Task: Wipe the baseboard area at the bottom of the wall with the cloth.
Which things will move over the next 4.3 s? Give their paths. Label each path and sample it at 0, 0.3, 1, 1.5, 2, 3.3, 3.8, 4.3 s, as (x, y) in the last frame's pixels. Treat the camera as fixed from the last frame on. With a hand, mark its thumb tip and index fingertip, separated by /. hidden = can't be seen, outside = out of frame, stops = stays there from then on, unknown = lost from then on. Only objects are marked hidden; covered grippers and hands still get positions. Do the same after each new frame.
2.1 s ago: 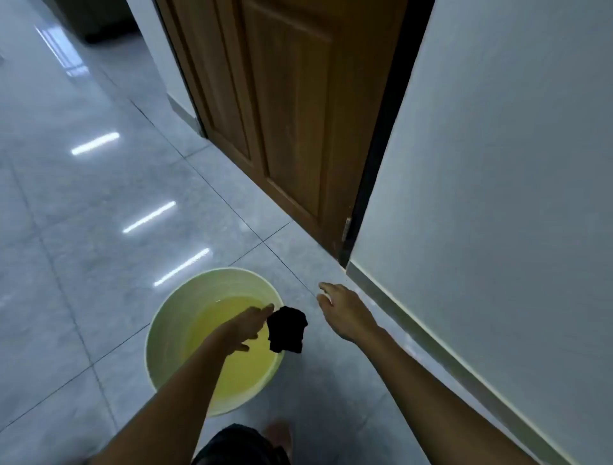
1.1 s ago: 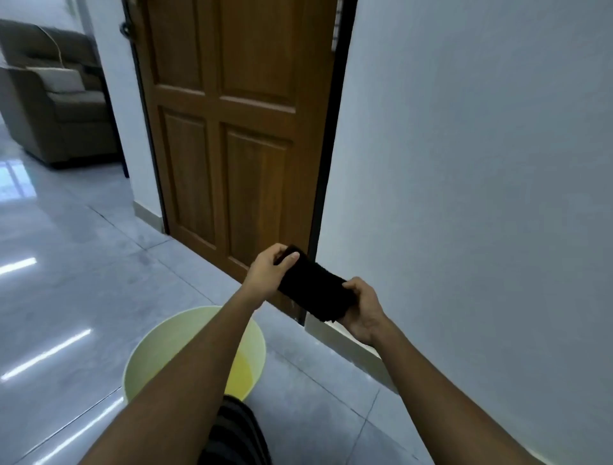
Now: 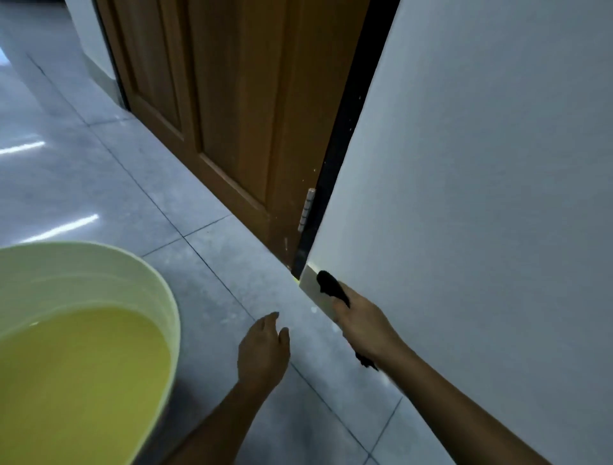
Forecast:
black cloth: (337, 297) (304, 281) (347, 291) (351, 313) (334, 296) (350, 308) (370, 319) (389, 354)
left hand: (284, 323)/(275, 308) (297, 349)/(284, 317) (303, 357)/(287, 319) (304, 359)/(288, 320) (304, 360)/(288, 320) (304, 359)/(289, 320) (320, 378)/(311, 338) (322, 388)/(315, 345)
right hand: (333, 287)/(329, 278) (305, 298)/(296, 272) (333, 308)/(320, 294) (336, 327)/(321, 312) (318, 314)/(305, 300) (327, 321)/(313, 306) (357, 330)/(340, 308) (376, 366)/(360, 342)

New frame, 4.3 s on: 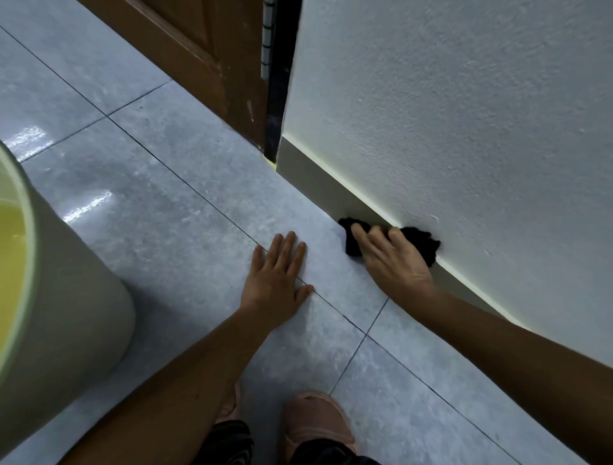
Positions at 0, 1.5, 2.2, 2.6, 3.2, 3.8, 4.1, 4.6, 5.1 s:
black cloth: (388, 238) (423, 261) (420, 273) (370, 234) (348, 216) (350, 220) (383, 245) (419, 261) (463, 297)
left hand: (313, 280)/(301, 237) (345, 305)/(324, 256) (344, 307)/(324, 257) (312, 265)/(290, 226) (288, 250)/(266, 213) (287, 251)/(266, 214) (324, 273)/(307, 234) (368, 312)/(356, 268) (381, 319)/(367, 278)
right hand: (373, 252)/(353, 229) (414, 276)/(390, 245) (400, 286)/(381, 263) (350, 246)/(336, 225) (323, 228)/(311, 210) (326, 230)/(313, 213) (362, 255)/(344, 234) (404, 275)/(379, 248) (455, 306)/(430, 277)

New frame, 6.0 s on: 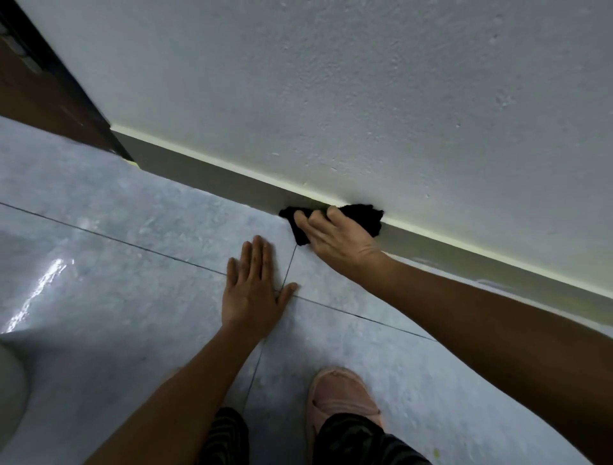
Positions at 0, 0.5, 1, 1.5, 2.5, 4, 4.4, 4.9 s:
black cloth: (335, 220) (341, 214) (402, 238) (391, 245) (411, 241) (444, 252) (471, 269) (467, 264)
left hand: (295, 279)/(262, 238) (309, 276)/(277, 238) (336, 286)/(314, 244) (338, 293)/(315, 251) (356, 295)/(333, 255) (380, 300)/(359, 257) (418, 315)/(398, 272) (423, 321)/(406, 276)
right hand: (318, 239)/(300, 223) (334, 228)/(311, 209) (398, 249)/(374, 228) (380, 264)/(359, 245) (405, 247)/(384, 229) (441, 264)/(418, 245) (466, 288)/(444, 264) (466, 286)/(440, 265)

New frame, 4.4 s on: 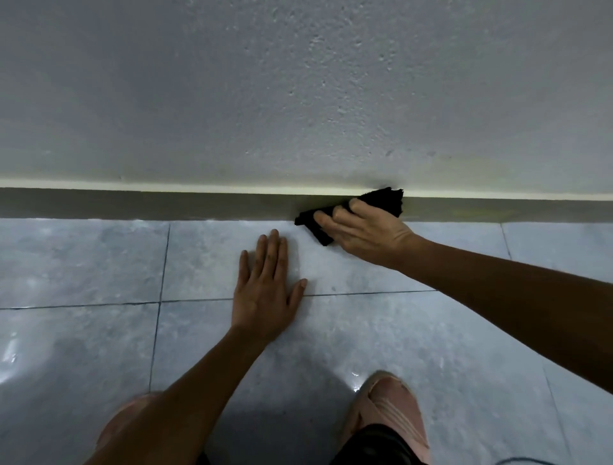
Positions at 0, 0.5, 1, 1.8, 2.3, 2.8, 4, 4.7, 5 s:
black cloth: (350, 211) (344, 207) (391, 203) (390, 206) (391, 209) (356, 213) (354, 205) (397, 205) (431, 208)
left hand: (304, 276)/(279, 238) (314, 279)/(290, 238) (329, 279)/(306, 239) (353, 281)/(331, 238) (337, 279)/(311, 237) (320, 277)/(289, 238) (318, 275)/(289, 236) (356, 283)/(333, 242) (361, 279)/(338, 237)
right hand: (349, 231)/(324, 214) (349, 229)/(320, 216) (393, 215)/(367, 199) (394, 219)/(366, 207) (394, 224)/(367, 209) (356, 231)/(333, 218) (357, 222)/(335, 211) (399, 222)/(375, 211) (435, 228)/(415, 221)

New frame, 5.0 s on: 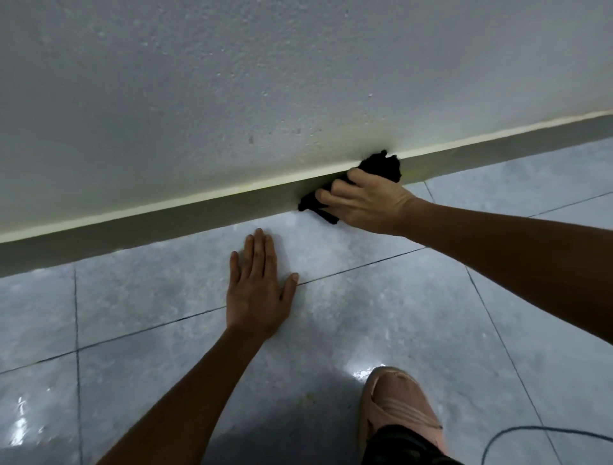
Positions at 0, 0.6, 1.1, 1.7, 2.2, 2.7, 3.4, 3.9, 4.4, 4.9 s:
black cloth: (351, 182) (340, 190) (331, 186) (358, 179) (394, 186) (365, 194) (375, 196) (395, 190) (414, 185) (427, 177)
left hand: (294, 271)/(264, 234) (300, 269)/(268, 232) (301, 269)/(269, 232) (339, 265)/(314, 228) (343, 265)/(314, 227) (345, 267)/(316, 232) (351, 266)/(321, 230) stops
right hand: (357, 202)/(341, 199) (340, 209)/(322, 201) (334, 210)/(312, 200) (365, 193)/(337, 189) (389, 184)/(375, 178) (385, 184)/(385, 176) (399, 189)/(396, 180) (421, 187)/(415, 183) (442, 180)/(438, 178) (459, 173)/(455, 168)

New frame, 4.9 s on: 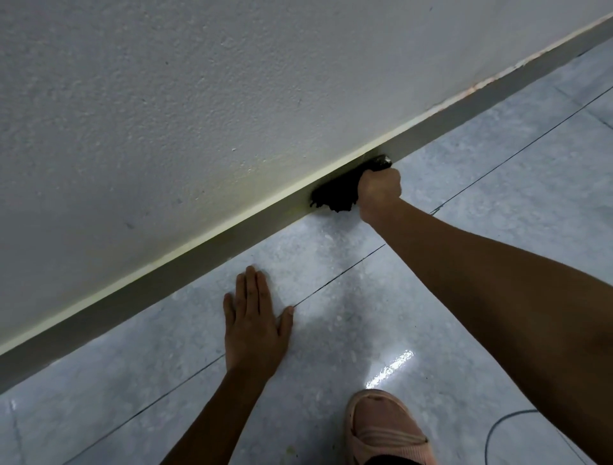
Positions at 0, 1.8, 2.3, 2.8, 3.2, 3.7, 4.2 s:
black cloth: (345, 188) (315, 203) (288, 219) (279, 229) (363, 215) (320, 216) (341, 206)
left hand: (291, 302)/(255, 271) (289, 305)/(255, 270) (289, 305)/(253, 271) (288, 305)/(253, 271) (287, 305)/(254, 272) (284, 312)/(252, 279) (269, 319)/(238, 286)
right hand: (370, 177)/(367, 172) (336, 179)/(351, 176) (314, 194)/(319, 190) (304, 216)/(301, 207) (372, 185)/(374, 188) (319, 238)/(323, 205) (343, 224)/(344, 196)

